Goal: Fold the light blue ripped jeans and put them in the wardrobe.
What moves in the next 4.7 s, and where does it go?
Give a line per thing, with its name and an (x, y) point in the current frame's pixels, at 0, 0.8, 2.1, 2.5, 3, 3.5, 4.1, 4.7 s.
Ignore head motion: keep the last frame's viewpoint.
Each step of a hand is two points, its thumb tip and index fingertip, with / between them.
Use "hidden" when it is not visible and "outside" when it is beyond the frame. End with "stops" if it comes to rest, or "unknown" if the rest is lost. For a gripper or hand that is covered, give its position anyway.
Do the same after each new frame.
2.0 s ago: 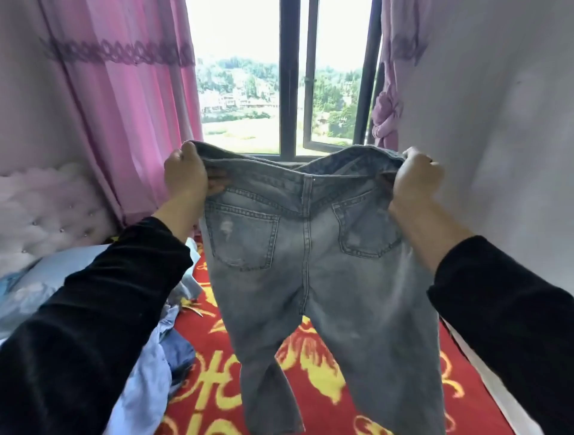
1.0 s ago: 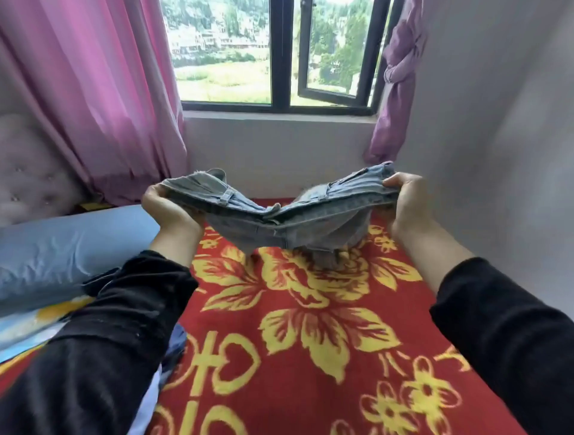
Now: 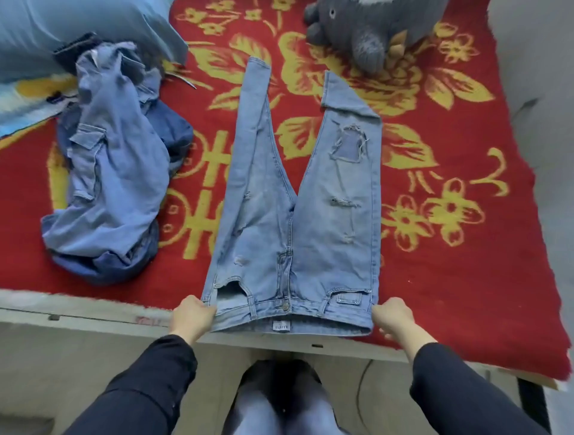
light blue ripped jeans: (291, 224) (294, 223) (294, 223) (294, 223) (294, 223) (278, 230) (262, 222) (283, 212)
left hand: (211, 310)/(205, 315) (247, 206)/(251, 187) (221, 145)/(215, 127) (256, 163)/(247, 143) (383, 247)/(363, 217) (351, 227)/(362, 235) (213, 237)/(217, 243) (234, 188)/(227, 171)
right hand: (377, 313)/(376, 316) (289, 199)/(287, 188) (239, 121)/(239, 106) (306, 145)/(308, 128) (375, 181)/(375, 163) (359, 161)/(355, 160) (237, 181)/(235, 164) (275, 146)/(276, 146)

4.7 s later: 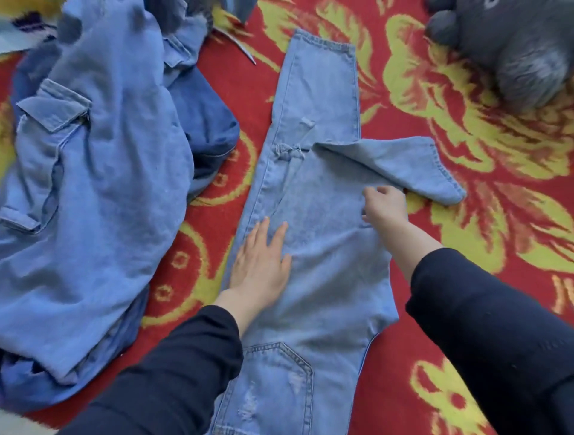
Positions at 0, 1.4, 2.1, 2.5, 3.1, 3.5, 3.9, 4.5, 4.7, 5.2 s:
light blue ripped jeans: (323, 260) (323, 212) (309, 243) (296, 238) (296, 259) (319, 320) (330, 427) (329, 339) (324, 297) (321, 248)
left hand: (288, 249)/(280, 215) (267, 159)/(262, 141) (278, 182)/(267, 184) (263, 209)/(241, 232) (226, 422)/(225, 408) outside outside (263, 295)/(272, 265) (258, 203)/(262, 204) (281, 203)/(270, 161)
right hand: (364, 191)/(363, 189) (292, 72)/(299, 42) (340, 160)/(344, 142) (342, 236)/(361, 207) outside/(317, 430) outside outside (379, 283)/(378, 282) (361, 218)/(363, 225) (339, 215)/(349, 185)

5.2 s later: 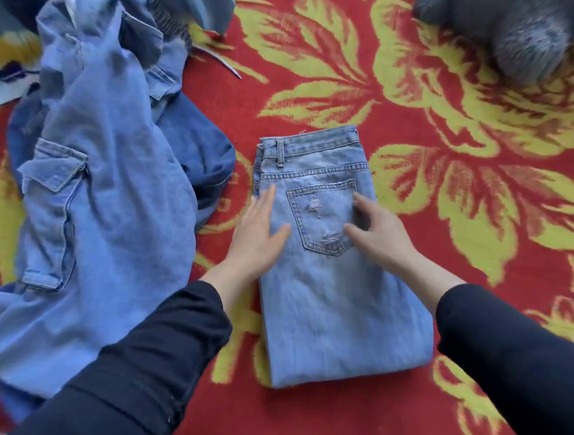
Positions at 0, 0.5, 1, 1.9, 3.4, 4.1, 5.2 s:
light blue ripped jeans: (332, 269) (332, 269) (337, 268) (341, 284) hidden hidden outside
left hand: (288, 223)/(271, 182) (337, 355)/(326, 299) (311, 364)/(321, 328) (298, 222)/(289, 233) unknown
right hand: (346, 226)/(353, 193) (375, 374)/(373, 316) (395, 338)/(374, 323) (373, 218)/(375, 218) unknown

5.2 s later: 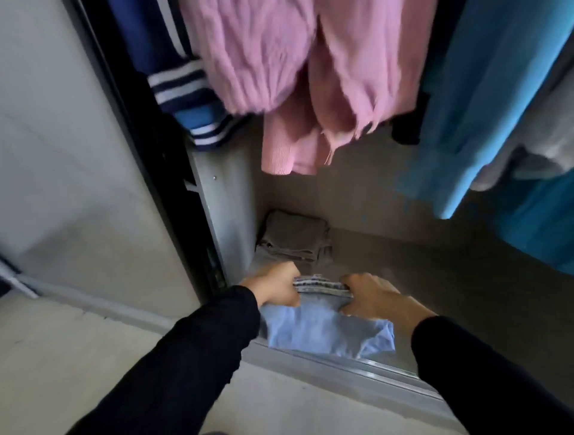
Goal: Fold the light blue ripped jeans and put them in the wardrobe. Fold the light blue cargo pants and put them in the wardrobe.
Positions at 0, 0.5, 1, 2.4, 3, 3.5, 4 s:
light blue ripped jeans: (321, 321) (287, 294) (279, 283) hidden hidden hidden hidden
left hand: (292, 302)/(291, 291) (256, 313)/(269, 300) (254, 296)/(257, 291) unknown
right hand: (340, 310)/(342, 294) (307, 318)/(301, 303) (302, 317)/(290, 295) unknown

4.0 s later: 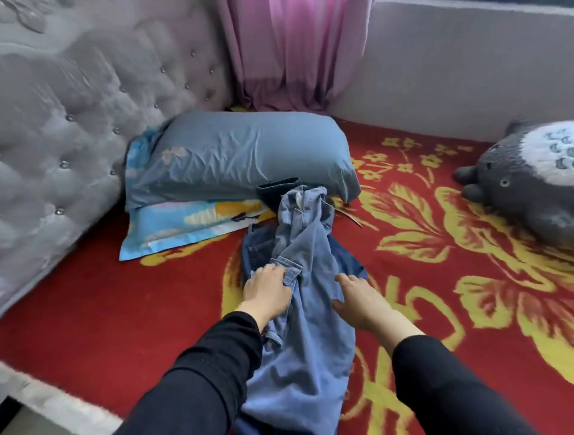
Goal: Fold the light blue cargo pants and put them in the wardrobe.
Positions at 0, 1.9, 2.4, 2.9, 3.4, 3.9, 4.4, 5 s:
light blue cargo pants: (309, 305) (571, 296) outside outside outside outside outside outside

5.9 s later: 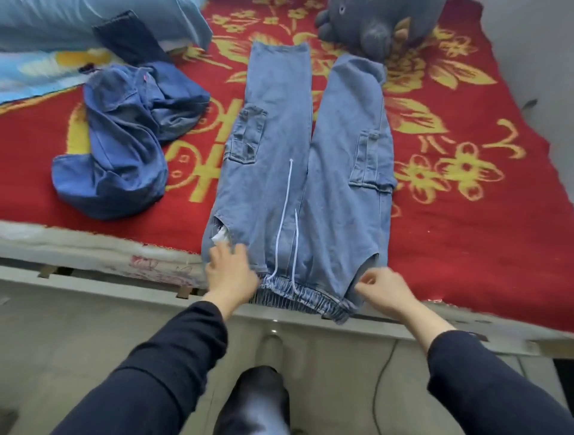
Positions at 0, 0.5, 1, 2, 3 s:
light blue cargo pants: (305, 188) (302, 189) (274, 176) (287, 169) (290, 151)
left hand: (244, 273)/(241, 256) (377, 283)/(351, 256) (256, 225)/(255, 214) (249, 106)/(245, 85) (247, 89)/(244, 98)
right hand: (357, 287)/(360, 293) (376, 213)/(389, 211) (283, 140)/(283, 137) (315, 106)/(315, 115) (290, 80)/(295, 74)

